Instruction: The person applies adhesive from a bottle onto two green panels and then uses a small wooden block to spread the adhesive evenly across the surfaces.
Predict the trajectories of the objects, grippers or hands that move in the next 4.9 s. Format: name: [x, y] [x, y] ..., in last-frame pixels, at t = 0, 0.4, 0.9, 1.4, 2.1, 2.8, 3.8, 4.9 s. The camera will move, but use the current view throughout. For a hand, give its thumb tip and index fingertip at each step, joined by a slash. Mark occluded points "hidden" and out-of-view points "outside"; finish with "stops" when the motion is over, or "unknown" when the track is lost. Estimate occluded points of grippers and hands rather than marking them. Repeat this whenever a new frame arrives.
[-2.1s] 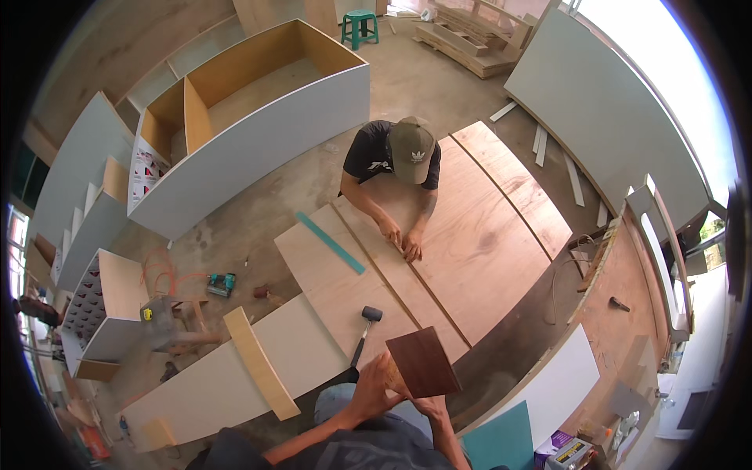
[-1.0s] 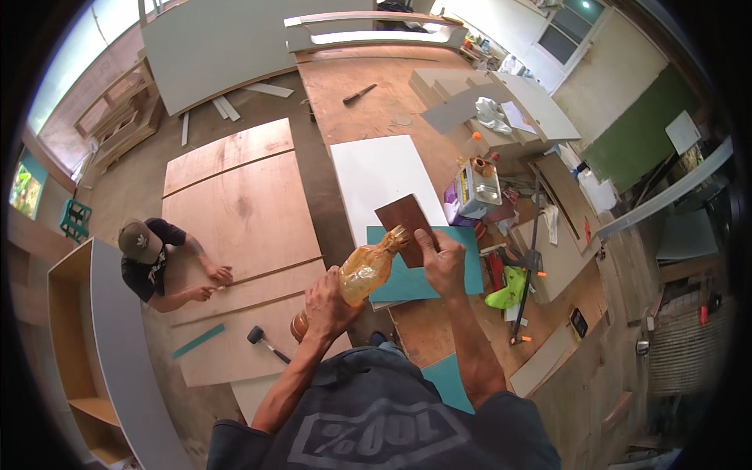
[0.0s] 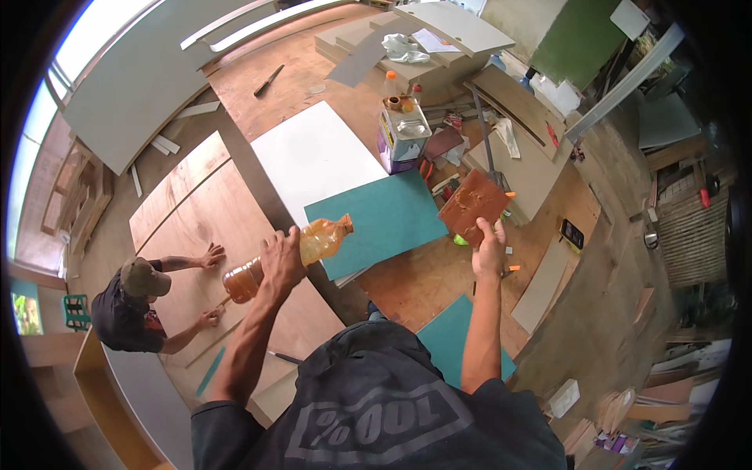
plastic bottle of amber adhesive: [294, 255] [294, 220] [330, 201] [348, 197] [353, 194] [352, 191] [333, 216] [294, 154]
small reddish-brown wooden spreader: [474, 207] [480, 228] [488, 254] [486, 262] [474, 257] [470, 252] [405, 181] [411, 219]
left hand: [303, 266]/[294, 237] [302, 219]/[305, 202] [332, 206]/[341, 189] [353, 201]/[361, 183] [360, 195]/[364, 179] [360, 193]/[364, 181] [328, 231]/[317, 205] [311, 163]/[284, 158]
right hand: [483, 218]/[484, 205] [487, 239]/[490, 225] [491, 265]/[496, 252] [489, 270]/[493, 261] [477, 266]/[479, 258] [473, 261]/[475, 254] [424, 196]/[419, 184] [418, 225]/[411, 218]

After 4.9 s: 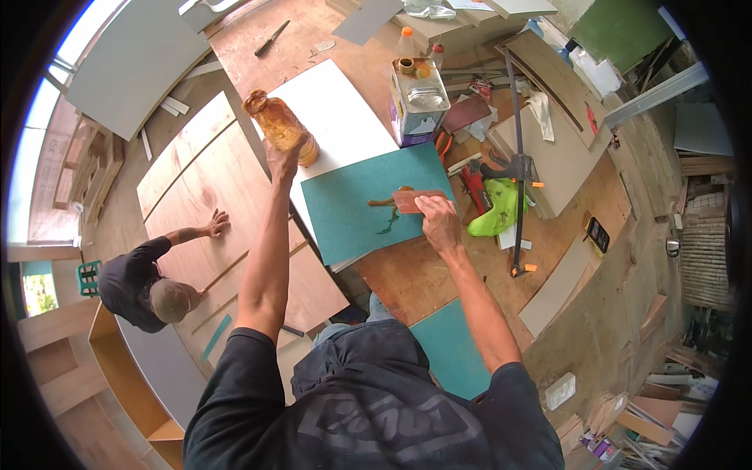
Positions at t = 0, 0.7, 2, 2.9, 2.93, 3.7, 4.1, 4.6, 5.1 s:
small reddish-brown wooden spreader: [418, 201] [410, 248] [348, 222] [363, 287] [365, 293] [323, 250] [354, 209] [305, 230] [350, 232]
left hand: [306, 134]/[277, 127] [325, 210]/[295, 211] [318, 227]/[322, 236] [310, 207]/[313, 215] [312, 207]/[314, 214] [313, 212]/[311, 212] [314, 210]/[314, 213] [281, 207]/[285, 214] [305, 207]/[306, 218]
right hand: [426, 209]/[419, 200] [421, 256]/[413, 249] [359, 227]/[351, 224] [377, 293]/[366, 290] [378, 295]/[367, 291] [335, 262]/[335, 258] [361, 225]/[361, 216] [311, 242]/[315, 243] [357, 251]/[351, 238]

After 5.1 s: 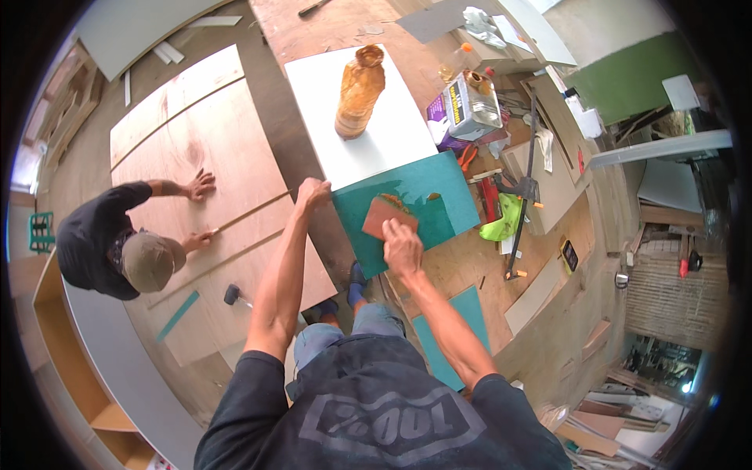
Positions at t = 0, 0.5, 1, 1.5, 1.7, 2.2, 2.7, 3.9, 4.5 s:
small reddish-brown wooden spreader: [388, 219] [398, 213] [434, 259] [442, 194] [434, 194] [461, 198] [445, 195] [451, 258] [394, 207]
green laminate panel: [407, 211] [407, 211] [407, 211] [407, 211] [407, 211] [407, 211] [407, 211] [393, 235] [397, 235]
left hand: [327, 183]/[325, 195] [322, 186]/[323, 196] [316, 185]/[317, 196] [310, 187]/[311, 197] [309, 189]/[310, 197] [309, 188]/[310, 197] [298, 191]/[299, 198] [350, 305]/[359, 302] [337, 184]/[322, 179]
right hand: [391, 239]/[387, 225] [403, 219]/[394, 215] [444, 269]/[433, 265] [456, 197]/[446, 192] [448, 200]/[443, 200] [475, 207]/[465, 198] [454, 203]/[445, 202] [459, 266]/[456, 259] [408, 219]/[405, 209]

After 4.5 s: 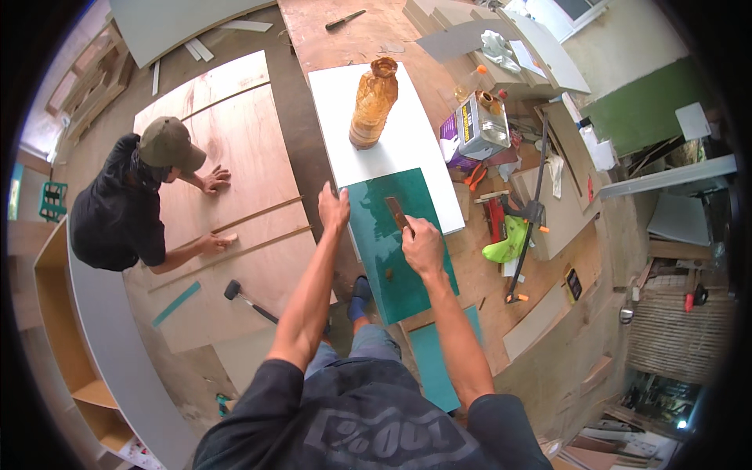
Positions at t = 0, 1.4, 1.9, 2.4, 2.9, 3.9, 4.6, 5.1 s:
small reddish-brown wooden spreader: [397, 215] [427, 311] [459, 243] [400, 197] [350, 209] [315, 260] [344, 299] [388, 231]
green laminate panel: [398, 244] [406, 240] [394, 230] [399, 223] stops
left hand: [345, 191]/[332, 186] [343, 185]/[335, 189] [314, 265]/[315, 267] [339, 274]/[342, 276] [344, 274]/[347, 276] [327, 292]/[333, 280] [324, 214]/[331, 226] [321, 238]/[331, 248]
right hand: [410, 228]/[407, 218] [439, 319]/[435, 308] [472, 244]/[468, 243] [408, 215]/[407, 203] [350, 225]/[352, 223] [335, 276]/[329, 260] [366, 299]/[357, 291] [399, 247]/[390, 240]

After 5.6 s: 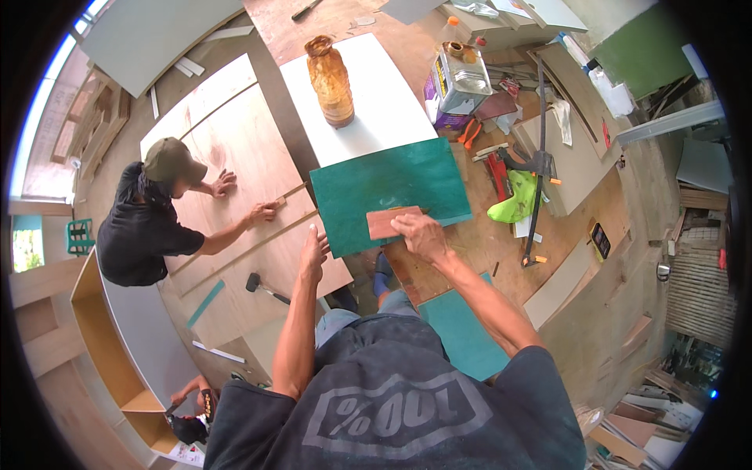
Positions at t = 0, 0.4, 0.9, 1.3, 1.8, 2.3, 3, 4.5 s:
small reddish-brown wooden spreader: [392, 222] [392, 231] [384, 209] [383, 214] [419, 212] [425, 229] [442, 207] [432, 161]
right hand: [406, 229]/[396, 223] [403, 236]/[395, 235] [398, 215]/[388, 209] [395, 220]/[388, 217] [432, 217]/[420, 213] [439, 233]/[430, 231] [462, 211]/[450, 207] [438, 149]/[446, 153]

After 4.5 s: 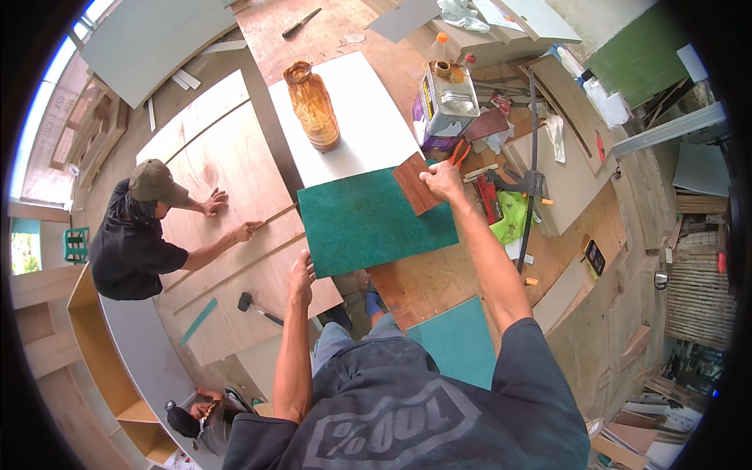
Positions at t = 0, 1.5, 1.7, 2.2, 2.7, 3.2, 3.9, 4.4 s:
small reddish-brown wooden spreader: [418, 183] [483, 272] [463, 334] [443, 390] [462, 403] [469, 367] [501, 392] [459, 389]
green laminate panel: [452, 344] [452, 344] [452, 344] [452, 344] [456, 351] [452, 352] [453, 360] [453, 363]
left hand: [303, 250]/[315, 251] [295, 265]/[311, 271] [310, 271]/[319, 279] [393, 320]/[388, 314] [408, 332]/[398, 320] [398, 321]/[387, 318] stops
right hand: [425, 172]/[433, 175] [492, 273]/[497, 289] [475, 338]/[470, 347] [450, 397]/[440, 407] [465, 412]/[463, 409] [476, 373]/[474, 377] [500, 395]/[498, 396] [459, 389]/[460, 390]

